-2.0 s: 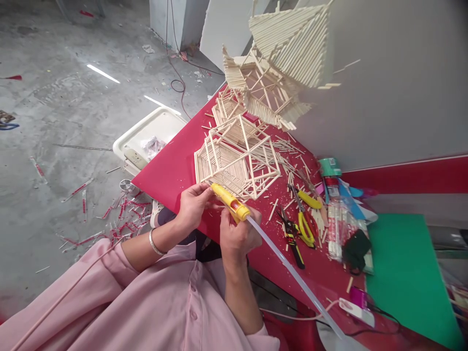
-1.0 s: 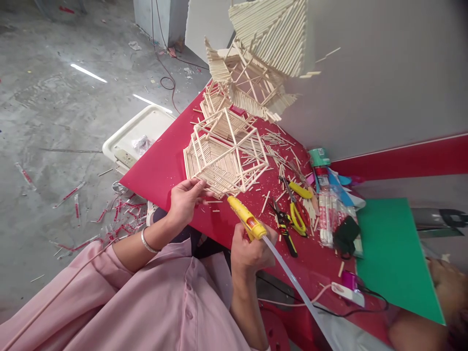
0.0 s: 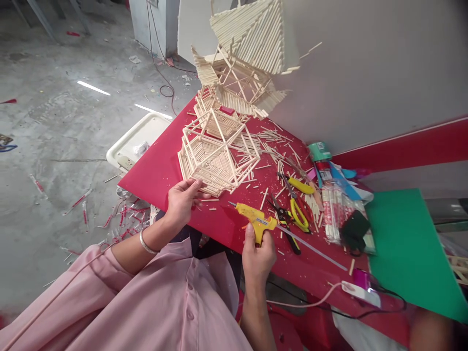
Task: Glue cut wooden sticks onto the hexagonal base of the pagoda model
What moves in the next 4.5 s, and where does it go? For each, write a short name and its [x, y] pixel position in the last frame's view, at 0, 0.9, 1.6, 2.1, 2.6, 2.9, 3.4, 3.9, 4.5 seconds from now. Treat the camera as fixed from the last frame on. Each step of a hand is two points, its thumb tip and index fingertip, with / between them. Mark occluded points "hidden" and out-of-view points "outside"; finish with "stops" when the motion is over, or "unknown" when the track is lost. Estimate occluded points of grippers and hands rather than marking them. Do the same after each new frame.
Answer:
yellow hot glue gun: [256, 219] [262, 228] stops
right hand: [249, 225]/[252, 230] [235, 196]/[227, 184] [221, 187]/[218, 189] [221, 187]/[217, 188] [221, 188]/[218, 188] [221, 188]/[218, 188] [231, 193]/[219, 184] [228, 193]/[218, 185] [218, 189]/[219, 185]

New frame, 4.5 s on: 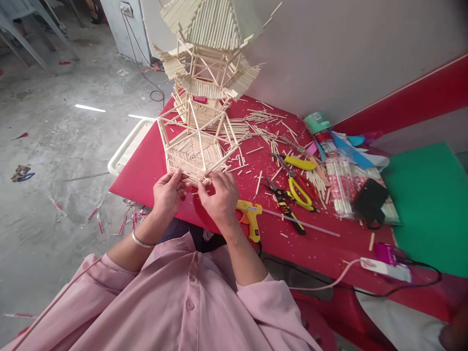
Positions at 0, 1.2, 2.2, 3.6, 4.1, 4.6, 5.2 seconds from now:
short cut wooden stick: [192, 179] [192, 180] [192, 180] [187, 177] [187, 176] [185, 177] [182, 177]
left hand: [183, 167]/[181, 175] [182, 167]/[180, 174] [182, 166]/[181, 174] [184, 165]/[181, 177] [183, 165]/[181, 175] [179, 172]/[177, 176] [172, 172]/[165, 163]
right hand: [202, 180]/[202, 176] [203, 183]/[202, 178] [209, 188]/[203, 177] [191, 188]/[186, 178] stops

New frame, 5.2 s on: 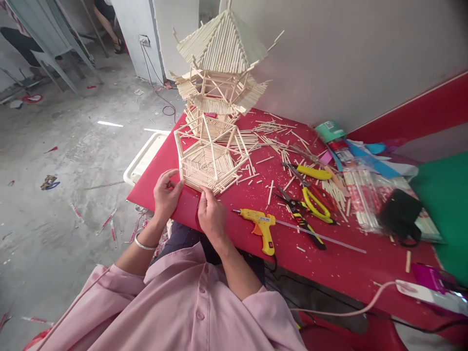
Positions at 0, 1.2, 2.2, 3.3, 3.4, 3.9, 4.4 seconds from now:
left hand: [185, 181]/[179, 173] [190, 184]/[188, 179] stops

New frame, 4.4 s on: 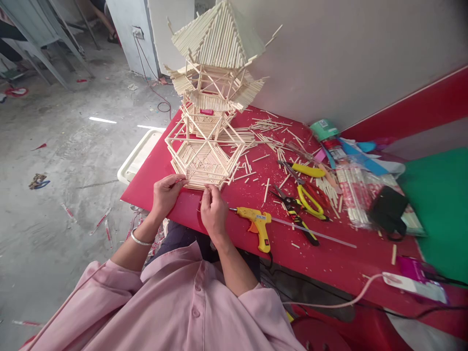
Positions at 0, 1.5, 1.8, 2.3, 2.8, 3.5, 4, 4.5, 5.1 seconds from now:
yellow hot glue gun: [257, 219] [257, 219] [255, 221] [262, 213] [295, 222] [266, 217] [267, 226] stops
hexagonal wooden stick base: [204, 157] [203, 158] [204, 159] [201, 159] [201, 159] [201, 160] [202, 164] [198, 166] [189, 165]
left hand: [185, 180]/[185, 178] [187, 182]/[187, 178] [188, 184]/[187, 179] [212, 212]/[208, 202] [249, 197]/[245, 203] [193, 189]/[193, 181] [191, 194]/[191, 191] [180, 197]/[180, 190] [171, 189]/[170, 182]
right hand: [207, 189]/[204, 185] [211, 207]/[206, 196] [255, 234]/[260, 223] [262, 231]/[267, 225] [282, 233]/[288, 230] [267, 230]/[271, 225] [246, 240]/[246, 226] [214, 201]/[225, 183] [207, 199]/[205, 190]

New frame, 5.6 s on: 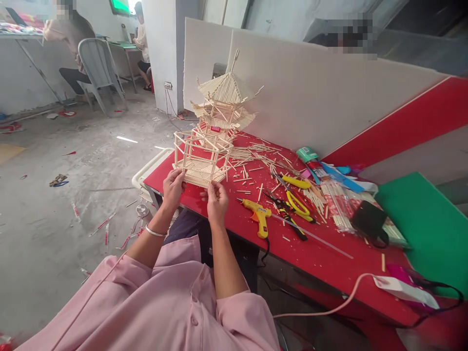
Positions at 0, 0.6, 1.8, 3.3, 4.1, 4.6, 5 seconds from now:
right hand: [210, 183]/[210, 182] [211, 183]/[211, 182] [213, 185]/[214, 183] [202, 177]/[202, 172] [195, 192]/[191, 200] [196, 193]/[193, 205] [196, 194]/[194, 206]

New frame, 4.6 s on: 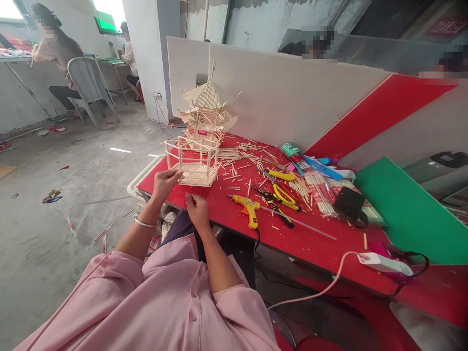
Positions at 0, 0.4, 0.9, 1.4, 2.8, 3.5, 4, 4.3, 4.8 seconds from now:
left hand: [184, 171]/[183, 175] [184, 170]/[183, 174] [185, 173]/[183, 179] [184, 174]/[183, 178] [180, 170]/[180, 175] [182, 178]/[182, 182] [184, 184]/[183, 184] stops
right hand: [188, 193]/[187, 204] [188, 194]/[187, 205] [196, 190]/[193, 191] [197, 190]/[196, 191] [246, 167]/[246, 168] [241, 187]/[240, 184] [210, 211]/[206, 211] [221, 215]/[218, 213] [245, 218]/[248, 210]

